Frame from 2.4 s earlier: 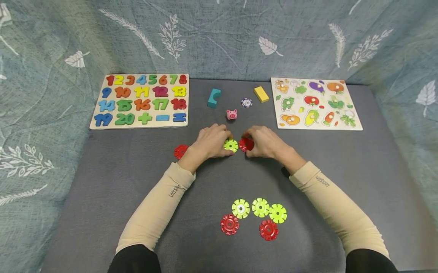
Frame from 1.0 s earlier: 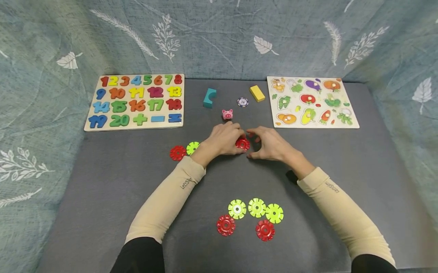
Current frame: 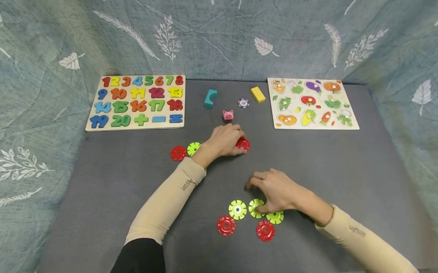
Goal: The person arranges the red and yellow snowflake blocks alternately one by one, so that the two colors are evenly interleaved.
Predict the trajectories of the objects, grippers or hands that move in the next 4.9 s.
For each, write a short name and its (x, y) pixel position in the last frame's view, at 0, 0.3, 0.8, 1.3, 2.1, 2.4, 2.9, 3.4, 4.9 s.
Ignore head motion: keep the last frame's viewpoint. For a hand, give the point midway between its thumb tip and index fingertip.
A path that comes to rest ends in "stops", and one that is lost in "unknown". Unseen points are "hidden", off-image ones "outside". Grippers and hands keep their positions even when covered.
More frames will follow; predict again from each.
yellow snowflake block: (257, 208) (257, 208) (255, 209) (255, 209) (261, 172) (263, 159) (260, 148) stops
right hand: (242, 198) (243, 205) (244, 207) (246, 208) (250, 173) (252, 160) (249, 148) (247, 144) (246, 143)

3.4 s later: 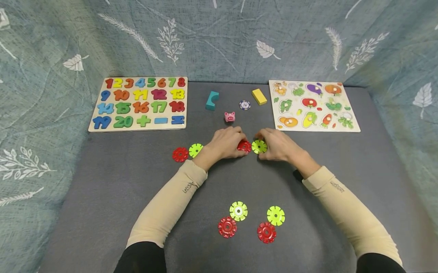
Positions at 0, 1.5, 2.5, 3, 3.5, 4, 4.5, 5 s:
red snowflake block: (267, 233) (267, 233) (267, 233) (267, 233) (267, 233) (267, 234) (264, 234) (264, 206)
left hand: (237, 146) (245, 146) (251, 146) stops
right hand: (248, 146) (248, 145) (254, 148) (252, 177) (254, 220) (256, 233) (255, 232) (253, 207)

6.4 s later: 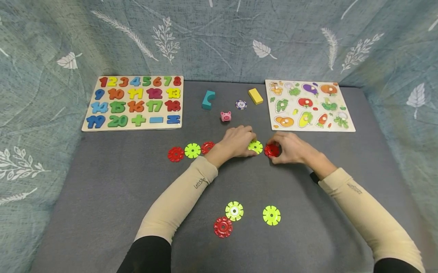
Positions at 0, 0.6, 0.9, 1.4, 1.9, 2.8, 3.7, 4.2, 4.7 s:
left hand: (246, 147) (246, 147) (246, 147) (246, 147) (247, 147) (260, 150) stops
right hand: (260, 152) (258, 151) (257, 150) (258, 148) (257, 147) (263, 144) (230, 204) (224, 211) (223, 213)

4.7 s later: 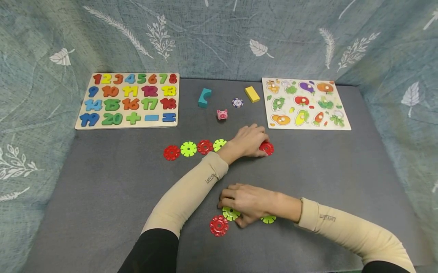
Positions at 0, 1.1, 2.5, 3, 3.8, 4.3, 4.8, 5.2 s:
yellow snowflake block: (231, 212) (240, 199) (283, 154) (284, 148) stops
right hand: (219, 212) (228, 199) (270, 154) (271, 148) stops

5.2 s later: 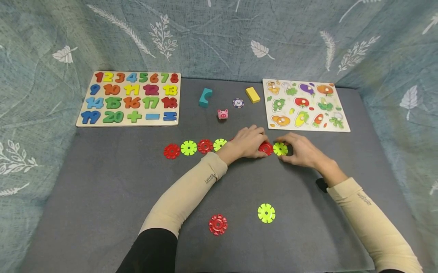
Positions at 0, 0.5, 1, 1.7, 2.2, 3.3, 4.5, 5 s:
red snowflake block: (218, 224) (218, 224) (218, 224) (218, 224) (218, 224) (220, 234) (294, 160) (301, 152)
left hand: (257, 148) (257, 148) (256, 148) (257, 148) (258, 148) (272, 149) stops
right hand: (267, 149) (265, 150) (247, 175) (217, 214) (204, 230) (214, 230) (282, 159) (289, 151)

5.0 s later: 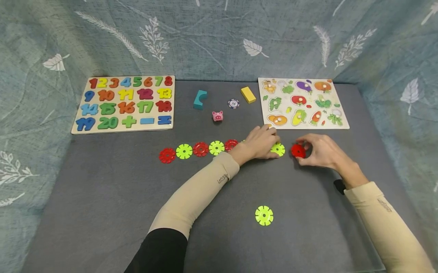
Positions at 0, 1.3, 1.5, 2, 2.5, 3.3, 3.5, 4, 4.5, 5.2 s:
yellow snowflake block: (264, 215) (264, 215) (264, 215) (264, 215) (264, 215) (264, 215) (264, 215) (263, 219) (262, 220) (281, 191)
left hand: (269, 150) (268, 150) (268, 150) (269, 149) (268, 150) (268, 149) (268, 149) (277, 148) stops
right hand: (286, 151) (279, 148) (279, 148) (278, 147) (279, 152) (252, 213) (250, 216) (251, 216) (251, 218) (269, 191)

